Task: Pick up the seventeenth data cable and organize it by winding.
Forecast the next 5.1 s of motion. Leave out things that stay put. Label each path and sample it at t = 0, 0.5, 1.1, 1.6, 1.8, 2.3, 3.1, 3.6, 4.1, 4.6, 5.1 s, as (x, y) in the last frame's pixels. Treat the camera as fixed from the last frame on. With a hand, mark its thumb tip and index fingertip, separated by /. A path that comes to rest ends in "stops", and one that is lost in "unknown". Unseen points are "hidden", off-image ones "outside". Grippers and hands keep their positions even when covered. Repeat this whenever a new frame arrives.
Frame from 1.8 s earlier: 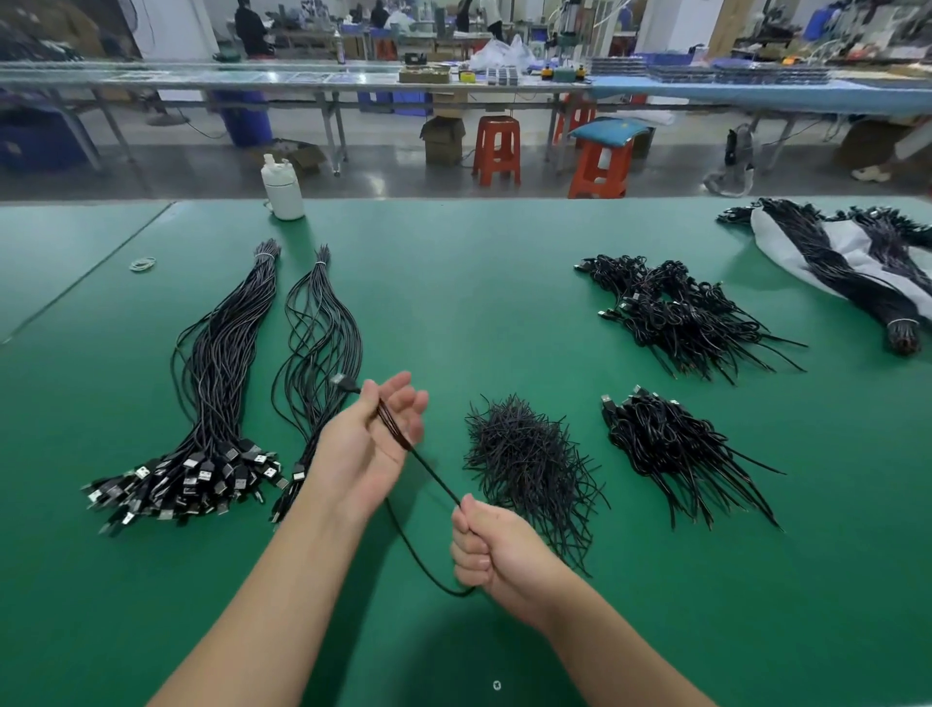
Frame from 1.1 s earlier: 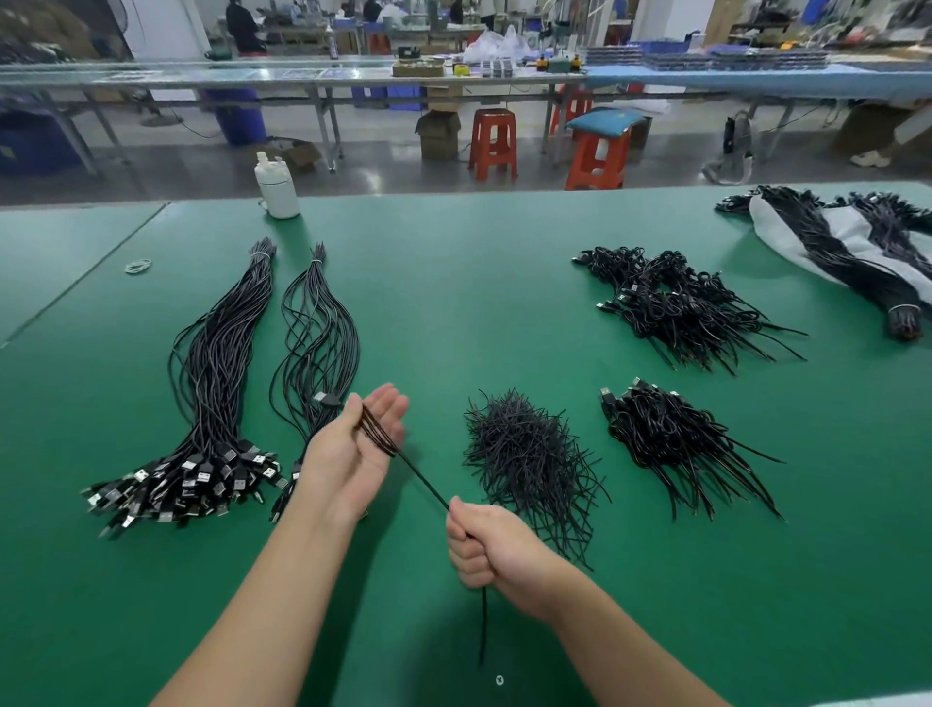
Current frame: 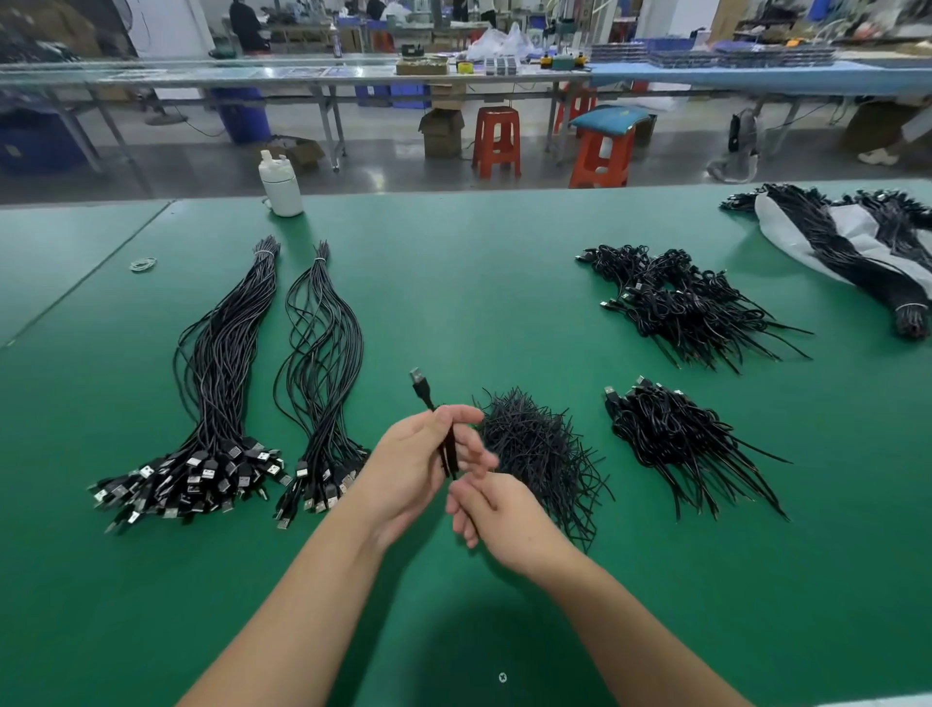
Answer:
black USB data cable: (447, 452) (463, 464) (467, 470) (474, 477) (475, 464) (470, 458) (548, 437) (534, 452) (540, 452) (497, 456) (503, 457)
black twist tie: hidden hidden hidden hidden hidden hidden hidden hidden (473, 467) (487, 464) (497, 472)
left hand: (452, 409)/(479, 421) (482, 428)/(507, 449) (485, 436)/(505, 467) (471, 444)/(491, 469) (465, 435)/(453, 474) (486, 460)/(471, 473) (480, 451)/(469, 463) (488, 456)/(481, 465) (469, 462)/(463, 476) (488, 468)/(499, 473) (483, 471)/(481, 479)
right hand: (456, 486)/(448, 517) (446, 493)/(453, 447) (459, 497)/(482, 486) (475, 496)/(478, 480) (479, 478)/(478, 467) (483, 483)/(473, 484) (543, 445)/(540, 475) (535, 464)/(536, 492) (539, 463)/(542, 494) (499, 467)/(504, 500) (508, 464)/(512, 493)

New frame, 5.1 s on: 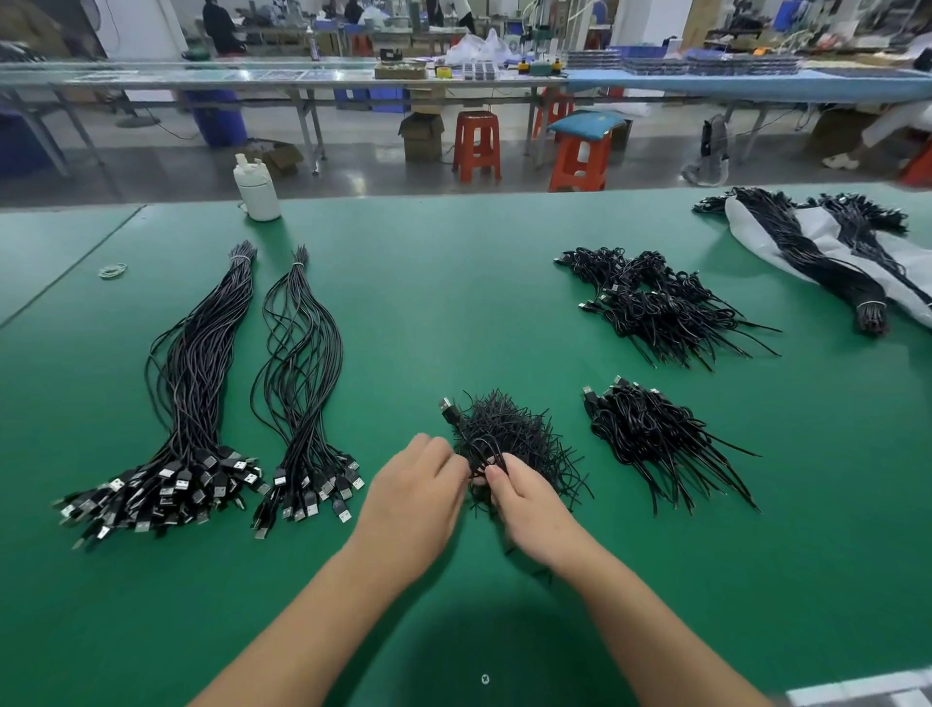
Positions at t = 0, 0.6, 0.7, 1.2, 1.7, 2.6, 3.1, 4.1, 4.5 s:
black USB data cable: (482, 459) (468, 478) (470, 479) (458, 508) (468, 503) (460, 494) (474, 465) stops
black twist tie: (476, 474) (467, 475) (469, 477) (470, 497) (470, 502) (463, 473) (465, 456) (475, 451) (464, 444)
left hand: (462, 474)/(461, 482) (459, 459)/(464, 469) (460, 464)/(461, 473) (468, 479)/(462, 497) (460, 501)/(468, 504) (457, 474)/(456, 480) (459, 462)/(460, 468) (469, 457)/(469, 460) (452, 447)/(456, 448)
right hand: (487, 466)/(492, 494) (468, 475)/(472, 505) (463, 487)/(485, 509) (466, 504)/(474, 508) (464, 502)/(477, 509) (482, 482)/(473, 457) (481, 456)/(476, 466) (476, 444)/(469, 453) (480, 451)/(463, 440)

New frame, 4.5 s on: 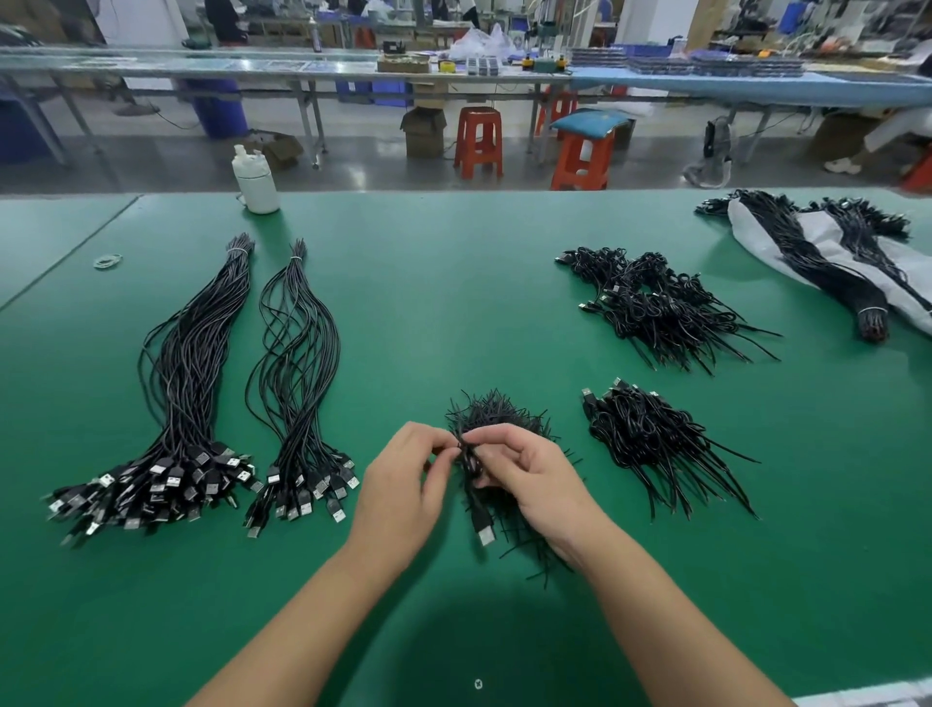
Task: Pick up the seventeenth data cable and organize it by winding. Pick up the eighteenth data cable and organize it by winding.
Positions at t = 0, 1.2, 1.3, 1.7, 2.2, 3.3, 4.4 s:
black USB data cable: (472, 469) (612, 401) (643, 397) (649, 407) hidden hidden hidden
left hand: (450, 448)/(454, 450) (409, 474)/(407, 457) (405, 476)/(406, 459) (400, 478)/(401, 468) (397, 485)/(398, 475) (283, 430)/(277, 434) (336, 400)/(341, 392)
right hand: (478, 453)/(461, 442) (613, 398)/(614, 416) (645, 387)/(649, 406) (663, 399)/(674, 409) (566, 463)/(569, 456) (558, 465)/(570, 450) (554, 461)/(564, 450)

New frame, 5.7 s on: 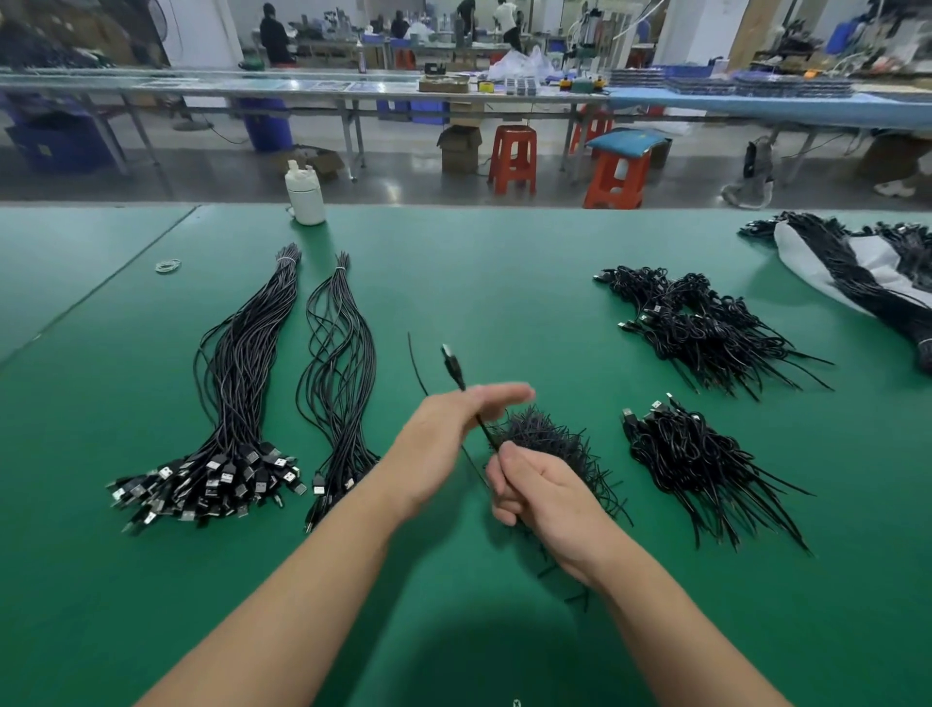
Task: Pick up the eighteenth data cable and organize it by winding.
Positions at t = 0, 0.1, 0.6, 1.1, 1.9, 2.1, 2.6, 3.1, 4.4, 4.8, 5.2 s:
black USB data cable: (488, 434) (480, 431) (487, 457) (451, 472) (438, 446) (472, 459) (463, 452) (464, 463) (495, 463) (519, 458) (532, 460)
left hand: (484, 393)/(532, 391) (455, 358)/(506, 360) (477, 431)/(496, 450) (481, 447)/(498, 487) (468, 396)/(490, 417) (476, 465)/(483, 494) (459, 415)/(489, 420) (466, 419)/(486, 435) (512, 463)/(502, 476) (534, 453)/(522, 478) (543, 451)/(533, 473)
right hand: (498, 438)/(497, 491) (497, 449)/(500, 496) (496, 460)/(505, 503) (506, 457)/(514, 495) (507, 451)/(517, 483) (517, 427)/(515, 452) (478, 457)/(480, 488) (457, 489)/(458, 465) (499, 487)/(473, 456) (527, 472)/(508, 478) (537, 470)/(532, 499)

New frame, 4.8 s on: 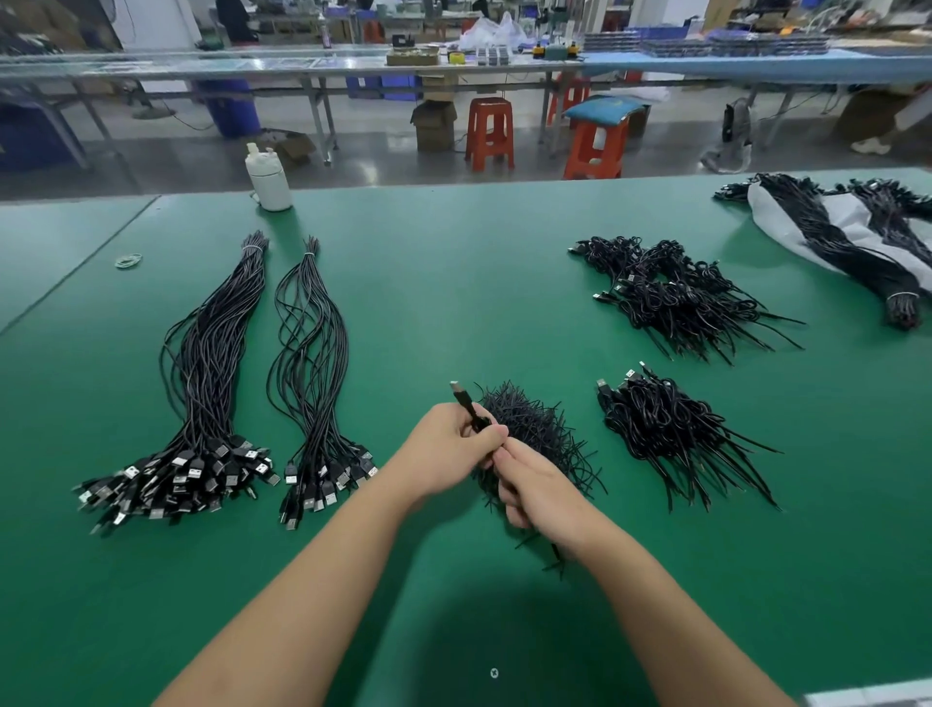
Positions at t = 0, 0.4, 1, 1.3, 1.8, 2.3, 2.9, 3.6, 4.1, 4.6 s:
black USB data cable: (486, 434) (500, 435) (563, 424) (565, 428) (527, 425) (504, 437) (493, 459) (464, 491) (467, 495) (476, 473)
black twist tie: hidden hidden hidden (532, 536) (475, 441) (496, 448) (495, 453) (475, 479) (475, 486) (473, 453)
left hand: (502, 428)/(489, 454) (511, 426)/(501, 448) (539, 530)/(516, 526) (522, 522)/(512, 517) (466, 441)/(476, 444) (487, 453)/(496, 448) (478, 445)/(491, 451) (482, 468)/(473, 471) (469, 480)/(470, 485) (470, 458)/(468, 465)
right hand: (495, 448)/(476, 455) (506, 445)/(501, 474) (565, 423)/(561, 455) (568, 426)/(560, 456) (528, 428)/(524, 465) (510, 441)/(510, 467) (497, 456)/(488, 485) (475, 490)/(481, 491) (470, 490)/(489, 494) (492, 472)/(481, 438)

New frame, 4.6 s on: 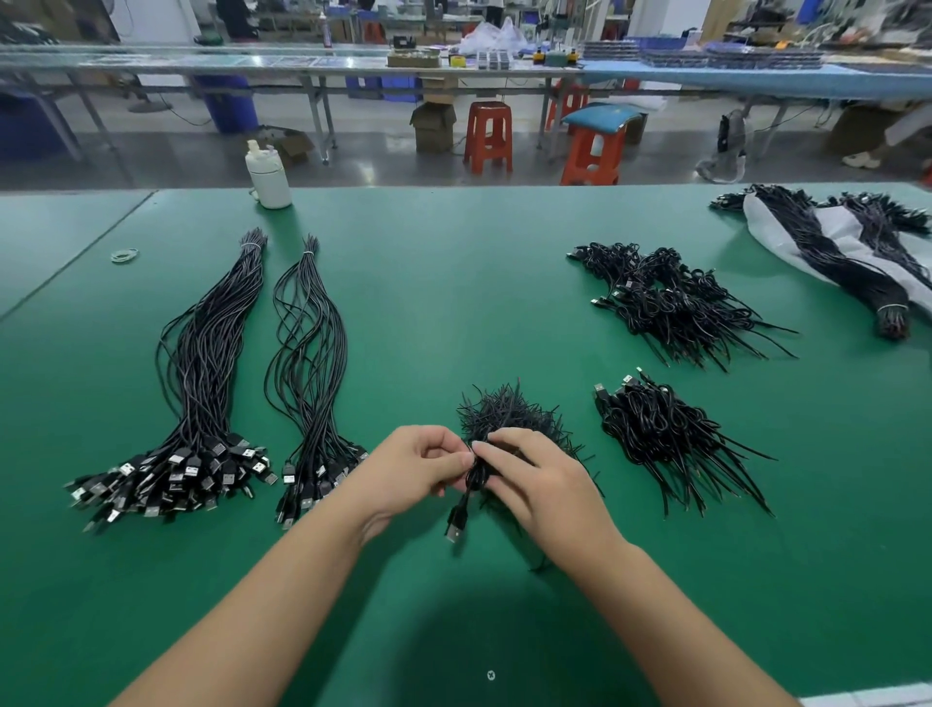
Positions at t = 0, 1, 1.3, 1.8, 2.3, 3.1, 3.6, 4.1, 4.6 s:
black USB data cable: (476, 475) (488, 443) (498, 457) (487, 438) (497, 444) (500, 454) (495, 464) (575, 424) (664, 405)
black twist tie: (473, 455) (479, 434) (488, 438) (484, 430) (481, 429) (489, 435) (493, 448) hidden hidden
left hand: (471, 460)/(469, 467) (467, 436)/(468, 443) (478, 443)/(480, 451) (468, 431)/(470, 437) (467, 431)/(470, 439) (471, 439)/(480, 447) (472, 445)/(483, 447) (461, 464)/(458, 447) (429, 491)/(433, 476)
right hand: (492, 474)/(482, 441) (483, 446)/(480, 440) (489, 427)/(488, 419) (488, 428)/(479, 439) (497, 436)/(474, 427) (498, 442)/(483, 427) (495, 444)/(509, 482) (561, 414)/(571, 441) (655, 399)/(682, 415)

